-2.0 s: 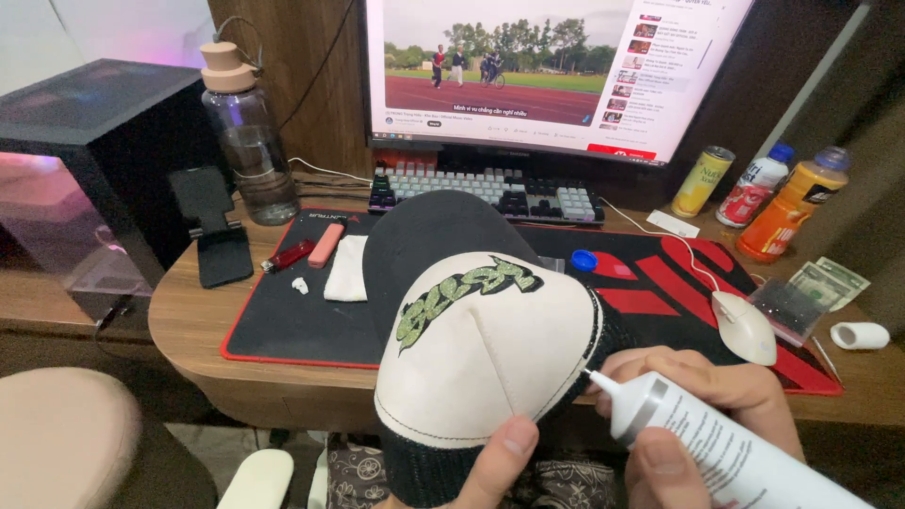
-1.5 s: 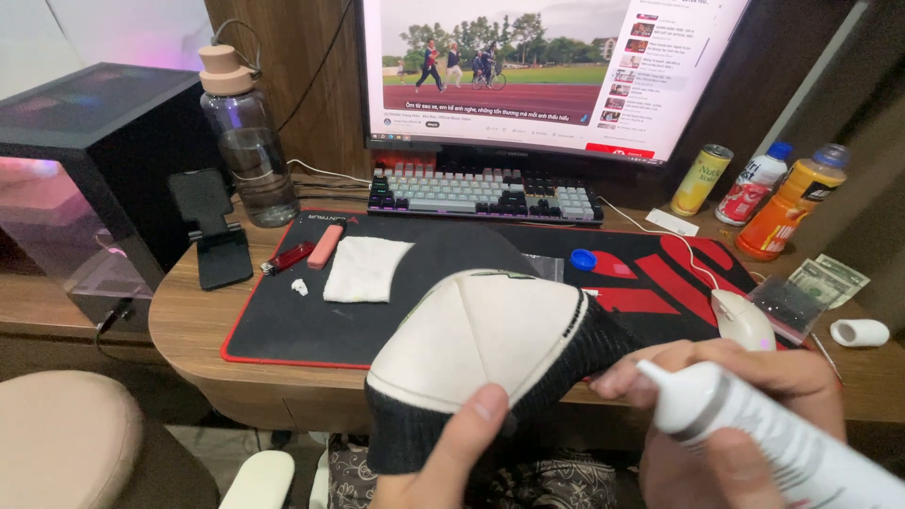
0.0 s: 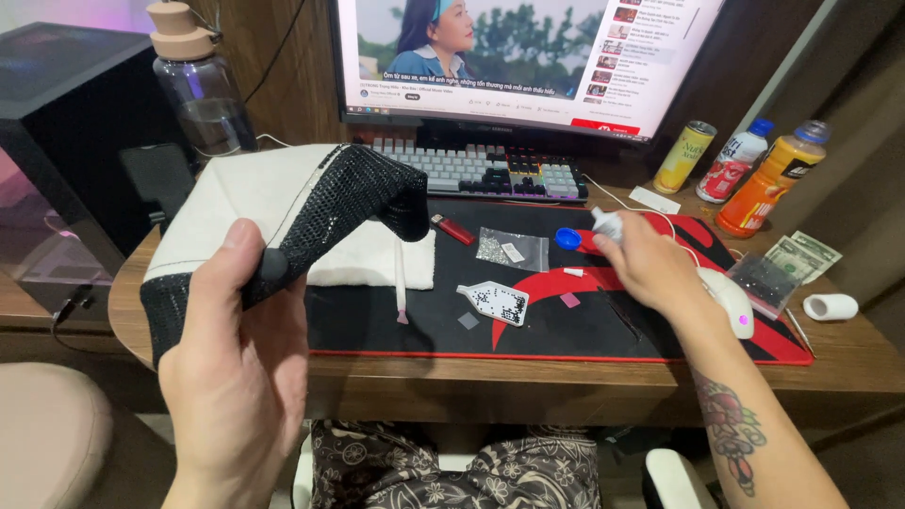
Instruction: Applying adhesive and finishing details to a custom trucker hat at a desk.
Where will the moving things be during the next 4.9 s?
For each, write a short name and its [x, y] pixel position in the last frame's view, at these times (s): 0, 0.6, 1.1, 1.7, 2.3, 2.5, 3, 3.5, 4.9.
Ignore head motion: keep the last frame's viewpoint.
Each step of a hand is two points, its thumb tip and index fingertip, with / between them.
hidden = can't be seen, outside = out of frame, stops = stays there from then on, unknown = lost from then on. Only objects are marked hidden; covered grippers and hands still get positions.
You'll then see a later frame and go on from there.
black and white trucker hat: [276, 219] [275, 222] [263, 224] [300, 236] [316, 245] [328, 246] [331, 250] [335, 251] [462, 324]
white glue tube: [629, 240] [621, 264] [628, 272] stops
white rhinestone picker pen with pink end: [400, 277] [400, 277] [399, 280] [580, 249] [550, 258] [542, 263] [540, 265] [540, 265] [819, 341]
left hand: [241, 235]/[236, 188] [241, 234]/[236, 188] [227, 242]/[223, 205] [280, 256]/[262, 200] [295, 264]/[270, 205] [310, 263]/[293, 199] [318, 263]/[311, 199] [320, 264]/[310, 201] [492, 392]/[412, 309]
right hand: [598, 236]/[615, 228] [592, 245]/[603, 213] [426, 256]/[396, 261] [559, 253]/[548, 251] [522, 283]/[519, 289] [517, 289]/[515, 295] [517, 291]/[514, 297] [515, 292]/[513, 298] [626, 322]/[616, 336]

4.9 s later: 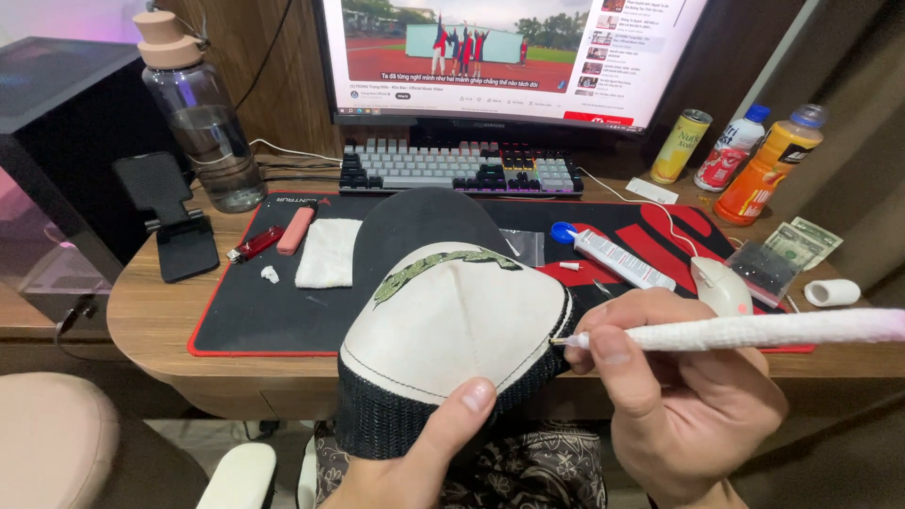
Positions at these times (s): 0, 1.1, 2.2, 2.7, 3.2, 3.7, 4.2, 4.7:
black and white trucker hat: [450, 322] [453, 323] [365, 266] [367, 267] [369, 269] [375, 271] [396, 283] [420, 311]
white rhinestone picker pen with pink end: [735, 332] [745, 322] [544, 256] [540, 263] [534, 267] [532, 266] [695, 221] [690, 299]
left hand: [479, 390]/[401, 309] [483, 397]/[398, 310] [354, 285]/[318, 219] [356, 289]/[310, 218] [361, 291]/[325, 226] [365, 292]/[329, 225] [402, 303]/[385, 252] [456, 364]/[431, 288]
right hand: [608, 316]/[600, 330] [623, 312]/[614, 324] [517, 279]/[516, 290] [511, 289]/[510, 297] [507, 291]/[506, 297] [507, 292]/[509, 300] [611, 236]/[605, 240] [577, 292]/[574, 301]

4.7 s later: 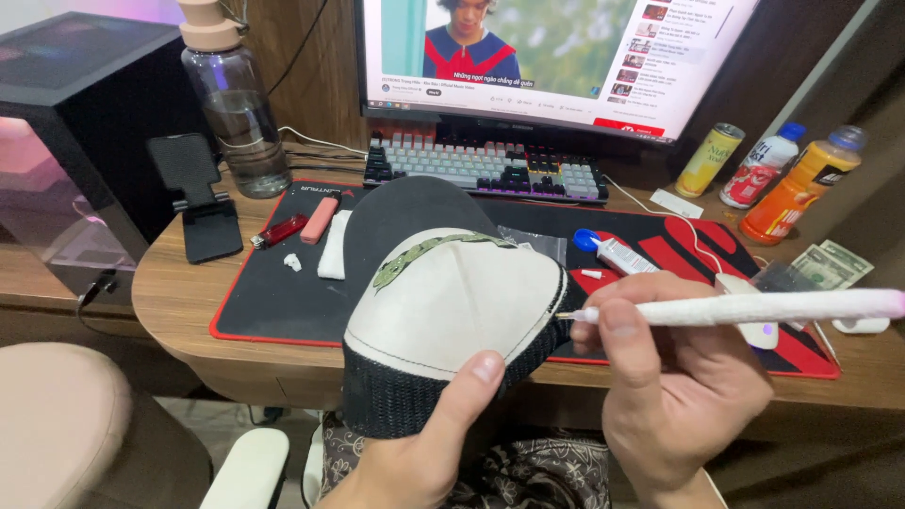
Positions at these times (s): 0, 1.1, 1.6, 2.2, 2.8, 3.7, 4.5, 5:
white rhinestone picker pen with pink end: [738, 308] [755, 339] [756, 342] [754, 341] [741, 253] [687, 262] [683, 409] [678, 406]
left hand: [486, 359]/[460, 282] [495, 386]/[414, 331] [497, 388]/[414, 296] [493, 389]/[398, 310] [471, 346]/[438, 277] [462, 328]/[431, 261] [485, 335]/[491, 312] [483, 339]/[490, 302]
right hand: [616, 294]/[610, 304] [628, 316]/[617, 330] [626, 317]/[616, 334] [623, 316]/[612, 332] [687, 257]/[658, 273] [707, 241]/[667, 272] [542, 388]/[545, 354] [544, 377]/[542, 353]

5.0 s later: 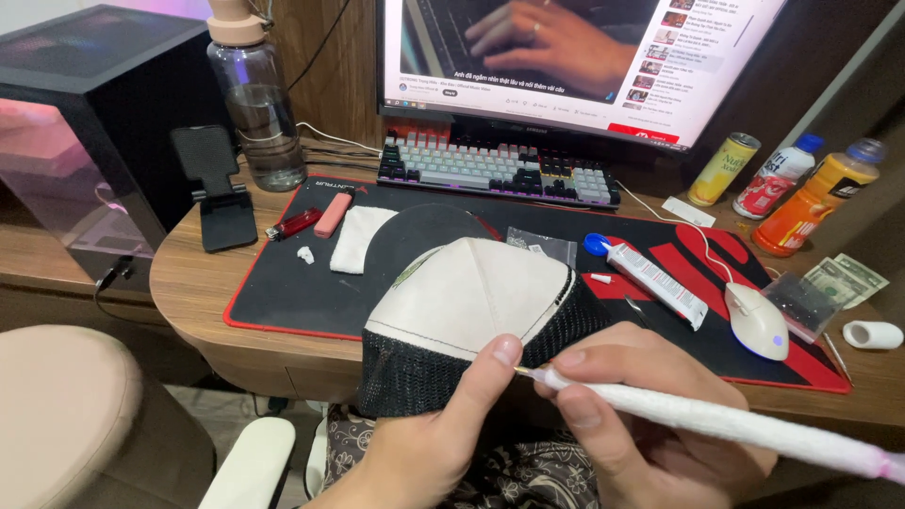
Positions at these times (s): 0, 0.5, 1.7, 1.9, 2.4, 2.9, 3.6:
white rhinestone picker pen with pink end: [703, 418] [702, 431] [692, 457] [694, 458] [686, 464] [691, 446] [628, 474]
left hand: [504, 343]/[510, 307] [512, 353]/[508, 298] [509, 355]/[496, 292] [507, 350]/[498, 296] [504, 349]/[511, 309] [502, 346]/[510, 300] [495, 342]/[506, 297]
right hand: [567, 384]/[565, 359] [567, 383]/[567, 359] [565, 398]/[555, 374] [566, 399]/[559, 376] [550, 412]/[536, 388] [541, 404]/[537, 380] [518, 408]/[507, 420]

